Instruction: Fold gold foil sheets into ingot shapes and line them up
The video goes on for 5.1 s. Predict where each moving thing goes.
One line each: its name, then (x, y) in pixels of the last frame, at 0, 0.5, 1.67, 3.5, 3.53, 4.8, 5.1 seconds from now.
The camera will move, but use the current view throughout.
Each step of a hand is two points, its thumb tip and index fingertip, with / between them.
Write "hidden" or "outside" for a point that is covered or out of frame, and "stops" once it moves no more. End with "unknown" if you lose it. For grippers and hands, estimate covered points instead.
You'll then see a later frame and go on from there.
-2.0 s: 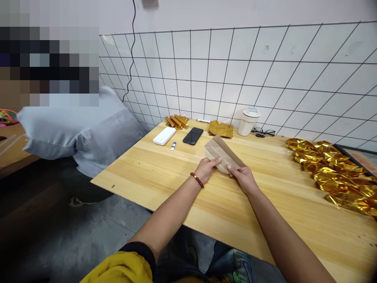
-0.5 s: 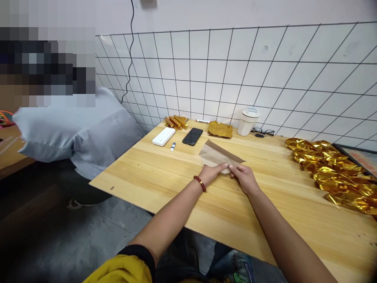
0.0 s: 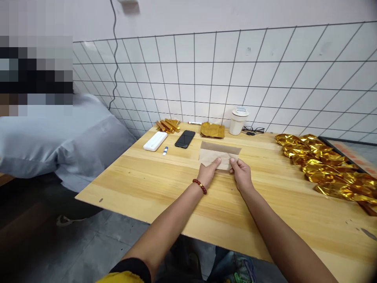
gold foil sheet with paper backing: (220, 155) (231, 149) stops
left hand: (222, 157)/(218, 153) (228, 149)/(226, 148) (222, 145)/(220, 146) unknown
right hand: (231, 158)/(230, 166) (242, 153)/(239, 163) (236, 151)/(236, 149) stops

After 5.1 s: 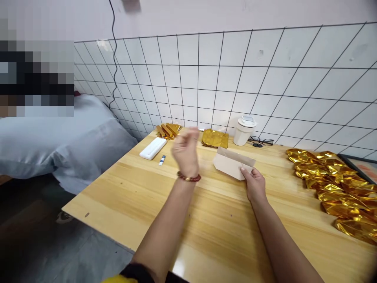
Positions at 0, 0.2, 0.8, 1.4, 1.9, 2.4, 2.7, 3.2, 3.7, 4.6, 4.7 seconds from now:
gold foil sheet with paper backing: (233, 164) (235, 164) (231, 167) (233, 172) (233, 175) (233, 175) (232, 173) (231, 169) (230, 167) (221, 163) (221, 162)
right hand: (242, 168)/(243, 165) (242, 168)/(243, 165) (241, 169)/(242, 166) (240, 172)/(244, 165) (245, 173)/(247, 169) (246, 173)/(248, 169) (244, 173)/(246, 170) (242, 173)/(243, 169) (247, 168)/(244, 165) (229, 176)/(232, 175) (230, 175)/(232, 175)

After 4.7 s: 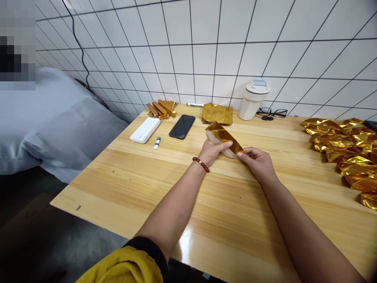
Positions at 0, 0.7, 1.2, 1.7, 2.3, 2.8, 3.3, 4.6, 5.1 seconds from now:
gold foil sheet with paper backing: (224, 139) (223, 140) (230, 147) (233, 151) (233, 152) (229, 144) (227, 142) (232, 137) (240, 134)
left hand: (233, 142)/(227, 137) (230, 143)/(224, 139) (236, 151)/(233, 146) (239, 154)/(237, 150) (239, 155)/(237, 150) (234, 144)/(231, 142) (231, 140)/(228, 139) (240, 149)/(237, 148) (243, 153)/(237, 155)
right hand: (236, 154)/(238, 154) (233, 156)/(235, 157) (236, 153)/(237, 151) (238, 151)/(238, 154) (237, 153)/(238, 154) (246, 147)/(240, 150) (244, 147)/(242, 150) (239, 152)/(239, 149) (242, 149)/(246, 144)

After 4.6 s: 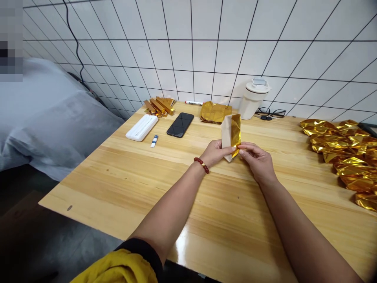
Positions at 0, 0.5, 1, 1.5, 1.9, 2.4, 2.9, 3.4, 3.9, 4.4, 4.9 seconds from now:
gold foil sheet with paper backing: (231, 136) (239, 134) (244, 142) (232, 136) (235, 140) (238, 145) (237, 146) (238, 147) (235, 150) (238, 142) (239, 141)
left hand: (239, 149)/(236, 148) (242, 153)/(235, 154) (232, 140)/(227, 138) (228, 132)/(226, 135) (232, 136)/(231, 138) (232, 135)/(234, 141) (232, 141)/(229, 140) (229, 144)/(230, 140) (224, 143)/(226, 139) (228, 136)/(227, 135) (230, 137)/(226, 136)
right hand: (238, 151)/(238, 148) (241, 148)/(245, 144) (245, 148)/(246, 153) (245, 150)/(246, 142) (244, 146)/(244, 144) (243, 148)/(247, 145) (245, 148)/(247, 144) (253, 148)/(253, 143) (248, 149)/(247, 146) (247, 149)/(247, 143) (249, 145)/(251, 142)

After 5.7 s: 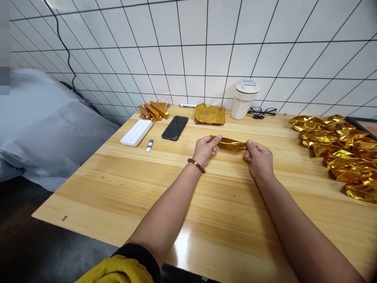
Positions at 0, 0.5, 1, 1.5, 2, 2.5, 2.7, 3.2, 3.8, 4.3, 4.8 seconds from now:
gold foil sheet with paper backing: (230, 145) (228, 143) (232, 146) (231, 143) (231, 144) (231, 144) (231, 145) (233, 144) (233, 144) (235, 145) (238, 145)
left hand: (224, 135)/(217, 144) (221, 132)/(218, 141) (230, 141)/(226, 144) (224, 137)/(222, 141) (220, 134)/(219, 137) (222, 142)/(224, 140) (224, 145)/(226, 141) (218, 143)/(224, 140) (221, 140)/(225, 137) (226, 136)/(229, 136) (231, 142)/(233, 139)
right hand: (247, 140)/(246, 146) (244, 142)/(244, 143) (238, 145)/(241, 143) (239, 146)/(242, 141) (241, 144)/(242, 141) (238, 146)/(246, 137) (235, 147)/(245, 137) (236, 145)/(248, 135) (242, 141)/(240, 140) (247, 139)/(240, 143) (250, 138)/(244, 141)

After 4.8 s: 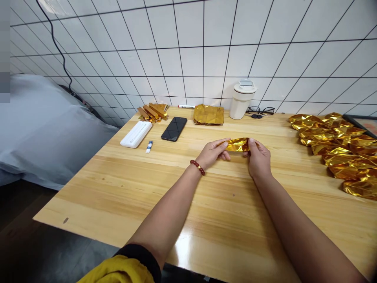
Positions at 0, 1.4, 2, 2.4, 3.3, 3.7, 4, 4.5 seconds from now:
gold foil sheet with paper backing: (237, 145) (233, 142) (230, 143) (232, 144) (228, 138) (234, 140) (237, 137) (230, 142)
left hand: (230, 141)/(232, 139) (226, 136)/(229, 135) (222, 133)/(228, 134) (222, 133)/(228, 134) (221, 132)/(218, 129) (228, 142)/(228, 140) (232, 144)/(230, 138) (219, 145)/(225, 139)
right hand: (249, 137)/(243, 141) (246, 139)/(236, 142) (241, 141)/(233, 139) (244, 140)/(234, 143) (237, 144)/(233, 140) (242, 141)/(244, 137) (234, 146)/(241, 138) (236, 145)/(247, 137)

